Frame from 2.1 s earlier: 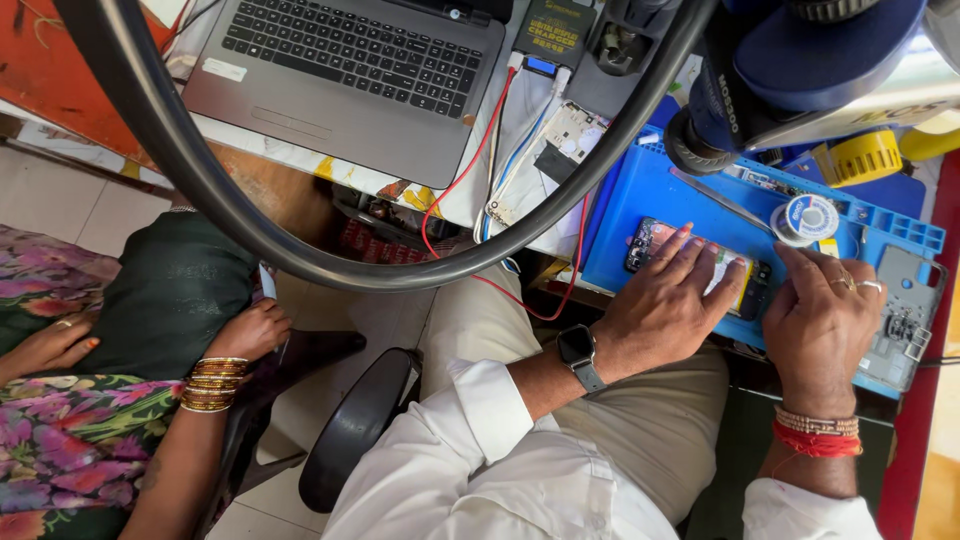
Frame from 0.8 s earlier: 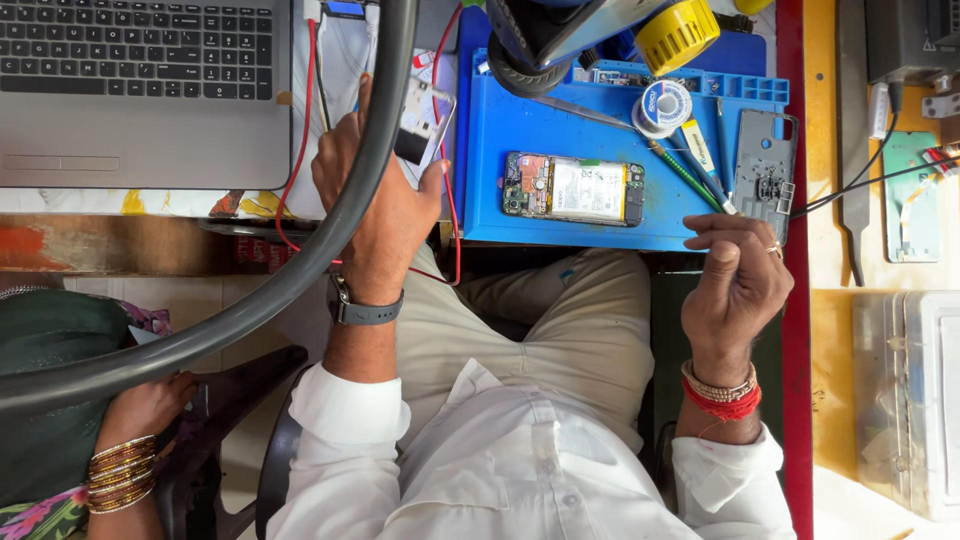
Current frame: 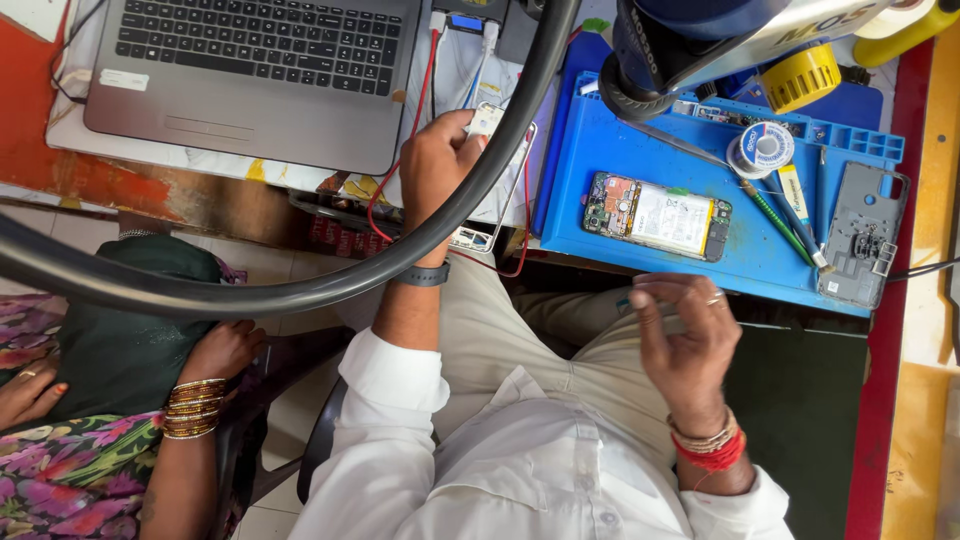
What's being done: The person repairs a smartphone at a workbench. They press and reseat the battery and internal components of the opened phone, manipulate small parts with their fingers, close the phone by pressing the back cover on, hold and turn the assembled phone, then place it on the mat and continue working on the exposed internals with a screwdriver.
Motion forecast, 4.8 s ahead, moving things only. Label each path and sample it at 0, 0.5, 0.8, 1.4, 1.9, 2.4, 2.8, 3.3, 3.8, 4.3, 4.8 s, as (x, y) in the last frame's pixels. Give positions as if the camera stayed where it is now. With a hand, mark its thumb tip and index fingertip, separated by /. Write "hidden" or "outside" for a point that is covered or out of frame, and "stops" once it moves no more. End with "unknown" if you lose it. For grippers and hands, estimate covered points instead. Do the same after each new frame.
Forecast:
white phone midframe cover: (483, 180) (533, 263) (614, 279) (666, 217) (660, 213) (656, 214) (659, 214) (657, 212) stops
left hand: (479, 139)/(471, 117) (507, 220)/(496, 182) (567, 225)/(569, 197) (615, 189)/(611, 155) (612, 192)/(605, 159) (608, 192)/(601, 158) (609, 192)/(603, 157) (610, 194)/(603, 159) (603, 181)/(603, 157) (590, 212)/(606, 154) (586, 233)/(616, 159)
right hand: (637, 287)/(646, 288) (558, 357)/(546, 337) (679, 334)/(685, 330) (737, 231)/(750, 213) (729, 224)/(741, 209) (721, 223)/(736, 206) (714, 230)/(737, 199) (652, 262)/(654, 213) (648, 256)/(624, 221) (650, 255)/(621, 213) (647, 254)/(631, 199)

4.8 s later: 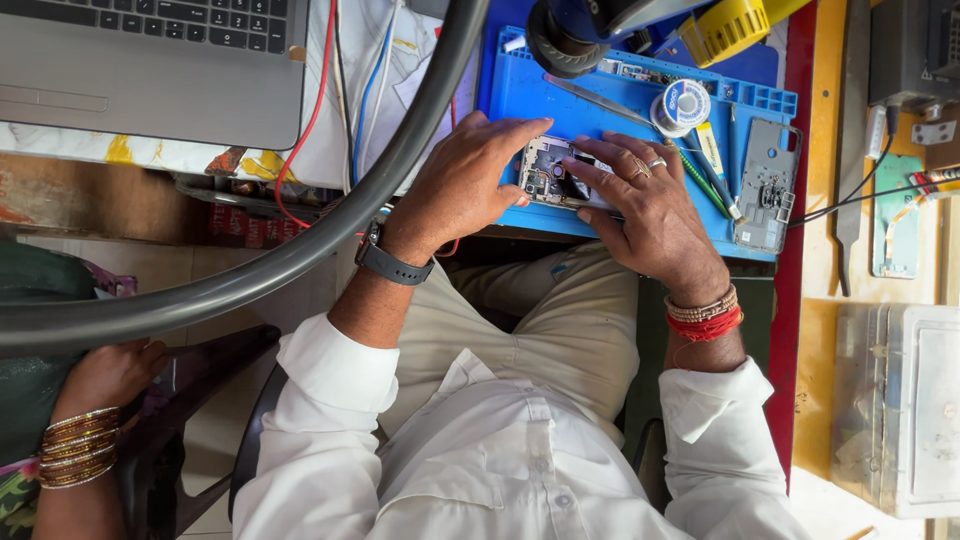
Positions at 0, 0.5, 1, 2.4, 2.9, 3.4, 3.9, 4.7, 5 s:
left hand: (521, 201)/(546, 121) (519, 199)/(540, 113) (518, 203)/(543, 117) (562, 212)/(571, 147) (610, 224)/(626, 158) (632, 231)/(660, 162) (638, 216)/(653, 163) (642, 225)/(648, 182) (639, 220)/(674, 155)
right hand: (582, 218)/(565, 162) (556, 214)/(540, 164) (545, 209)/(536, 159) (638, 227)/(648, 212) (638, 226)/(653, 200) (640, 229)/(664, 177) (644, 225)/(665, 181) (645, 223)/(670, 194) (645, 222)/(659, 195)

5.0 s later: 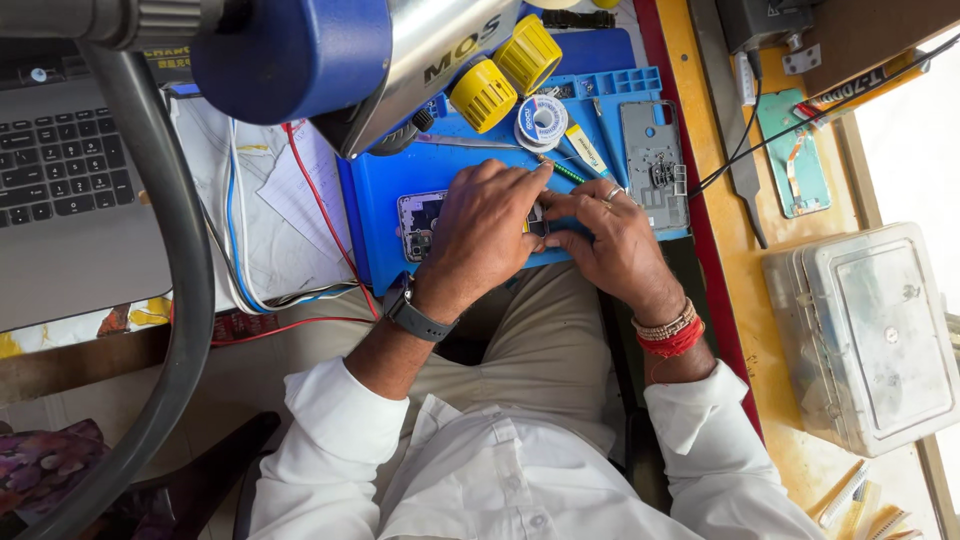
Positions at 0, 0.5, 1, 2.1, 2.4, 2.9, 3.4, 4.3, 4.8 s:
left hand: (541, 238)/(550, 170) (546, 227)/(556, 162) (522, 241)/(538, 161) (502, 254)/(496, 148) (486, 257)/(470, 145) (472, 252)/(453, 152) (458, 258)/(430, 153) (432, 265)/(400, 168) (432, 264)/(395, 167)
right hand: (548, 237)/(550, 210) (552, 241)/(542, 224) (534, 248)/(539, 195) (519, 254)/(520, 190) (503, 257)/(506, 193) (496, 253)/(493, 189) (483, 261)/(476, 184) (437, 269)/(412, 220) (429, 271)/(407, 230)

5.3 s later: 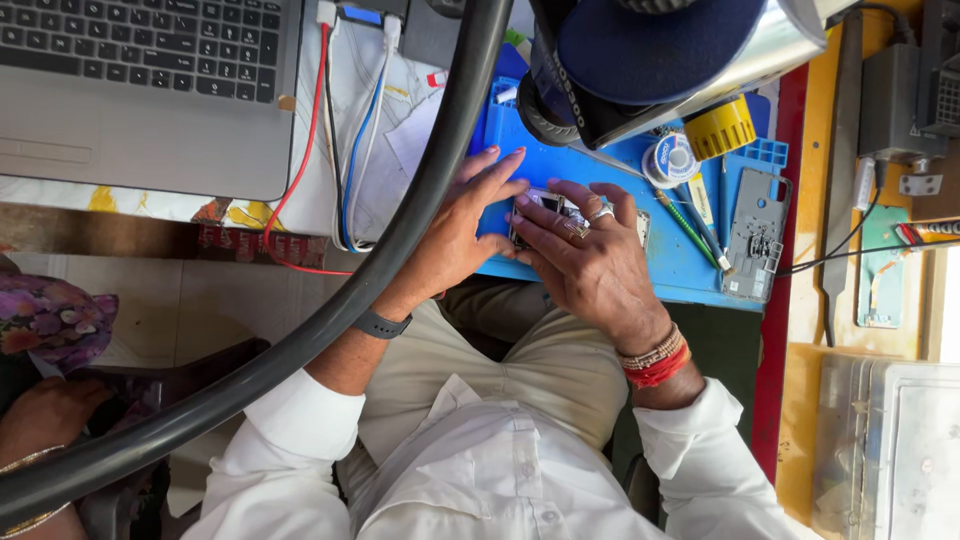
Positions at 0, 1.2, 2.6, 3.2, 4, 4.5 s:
left hand: (511, 243)/(519, 149) (560, 257)/(585, 160) (564, 261)/(587, 164) (592, 273)/(609, 185) (591, 274)/(595, 212) (560, 250)/(576, 170)
right hand: (524, 256)/(514, 220) (590, 266)/(630, 170) (615, 269)/(647, 209) (583, 311)/(641, 234) (584, 295)/(634, 220) (598, 255)/(615, 198)

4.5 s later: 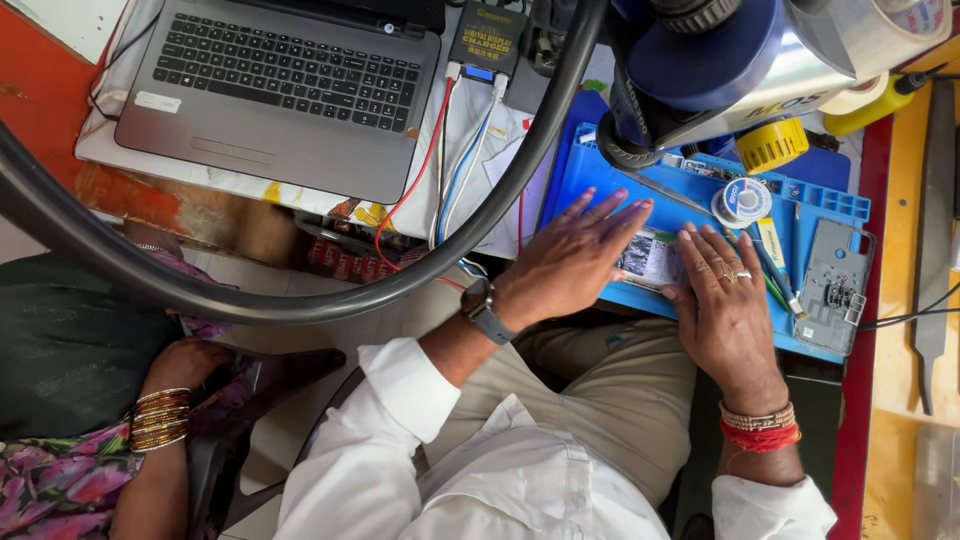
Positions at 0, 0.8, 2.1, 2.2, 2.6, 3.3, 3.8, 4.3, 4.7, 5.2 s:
left hand: (626, 278)/(645, 203) (596, 270)/(605, 187) (658, 299)/(693, 204) (657, 301)/(692, 205) (664, 300)/(692, 208) (677, 300)/(716, 215) (681, 304)/(716, 226) (683, 305)/(717, 229) (685, 302)/(726, 231) (690, 305)/(738, 224)
right hand: (663, 286)/(683, 233) (669, 299)/(695, 238) (674, 305)/(700, 234) (673, 306)/(699, 235) (680, 308)/(709, 236) (684, 305)/(724, 238) (691, 311)/(704, 297) (683, 320)/(705, 297) (687, 315)/(702, 297) (698, 302)/(743, 257)

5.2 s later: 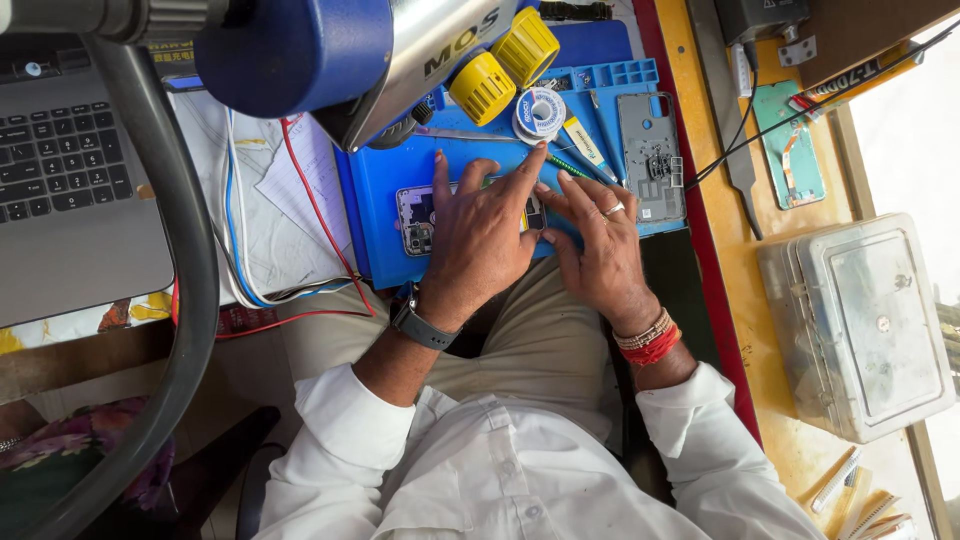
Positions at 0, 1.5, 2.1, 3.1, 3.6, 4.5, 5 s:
opened smartphone with exposed battery: (471, 214) (471, 214) (471, 214) (451, 214) (435, 239) (447, 240) (459, 294)
white phone midframe cover: (471, 214) (471, 214) (471, 214) (451, 214) (433, 239) (447, 235) (454, 283)
left hand: (539, 235)/(541, 141) (420, 238)/(393, 157) (427, 234)/(397, 157) (418, 263)/(394, 185) (392, 301)/(380, 222) (406, 252)/(411, 240) (444, 311)/(427, 261)
right hand: (544, 229)/(558, 175) (517, 245)/(510, 171) (507, 252)/(492, 175) (485, 244)/(453, 189) (443, 291)/(421, 213) (483, 239)/(494, 197) (471, 278)/(480, 259)

